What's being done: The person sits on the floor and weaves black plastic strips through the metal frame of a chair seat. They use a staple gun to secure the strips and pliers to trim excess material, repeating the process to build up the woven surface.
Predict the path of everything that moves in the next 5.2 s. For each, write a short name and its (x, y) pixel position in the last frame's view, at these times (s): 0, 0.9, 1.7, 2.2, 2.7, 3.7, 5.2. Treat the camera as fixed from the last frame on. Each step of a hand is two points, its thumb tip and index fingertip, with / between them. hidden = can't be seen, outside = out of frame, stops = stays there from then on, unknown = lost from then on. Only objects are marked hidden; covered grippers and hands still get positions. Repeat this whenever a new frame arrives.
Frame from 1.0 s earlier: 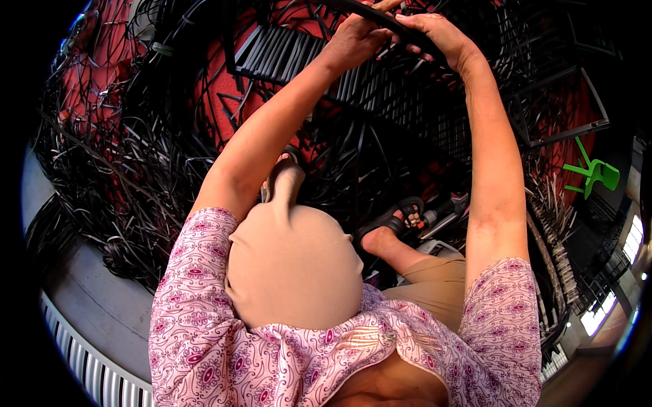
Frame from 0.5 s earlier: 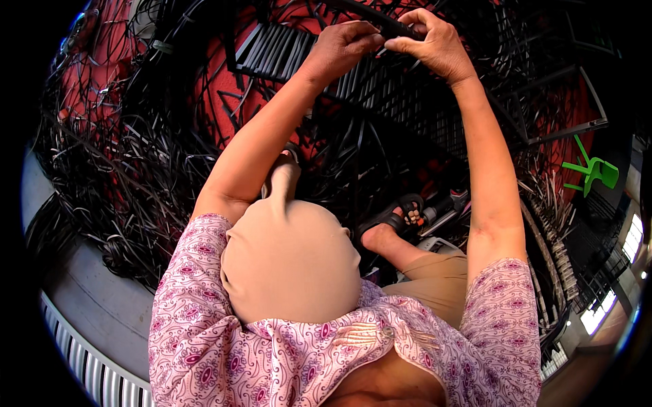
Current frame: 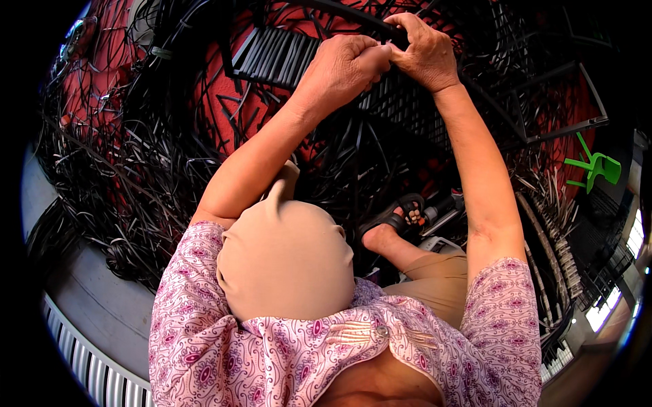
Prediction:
black metal chair frame with woven strips: (375, 90) (370, 86) (368, 87) (371, 87) (369, 83) (369, 83) (428, 118)
black plastic weaving strip: (389, 45) (388, 14) (385, 42) (374, 29) (381, 12) (379, 39) hidden
left hand: (387, 48)/(380, 65) (369, 27)/(377, 20) (380, 34)/(380, 48) (361, 18)/(373, 32) (373, 25)/(377, 13) (373, 29)/(374, 24) (355, 49)/(362, 41)
right hand: (382, 40)/(390, 20) (384, 19)/(387, 22) (375, 32)/(388, 14) (384, 29)/(393, 24) (386, 12)/(382, 23) (388, 29)/(381, 20) (472, 98)/(466, 67)

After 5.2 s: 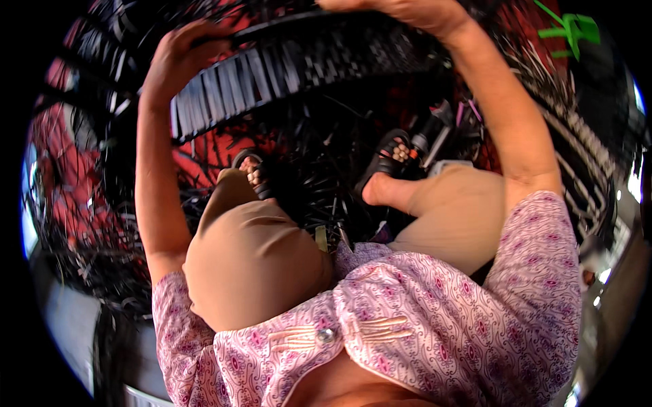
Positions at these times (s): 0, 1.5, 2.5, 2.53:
black metal chair frame with woven strips: (321, 56) (293, 56) (258, 65) (258, 65)
gray and red staple gun: (432, 130) (499, 79) (264, 58) (265, 58)
left hand: (221, 45)/(226, 33) (220, 14)/(227, 7) (230, 13)/(240, 0) (230, 13)/(240, 0)
right hand: (335, 8)/outside (471, 109)/(479, 101) (313, 77)/(288, 28) (313, 78)/(289, 28)

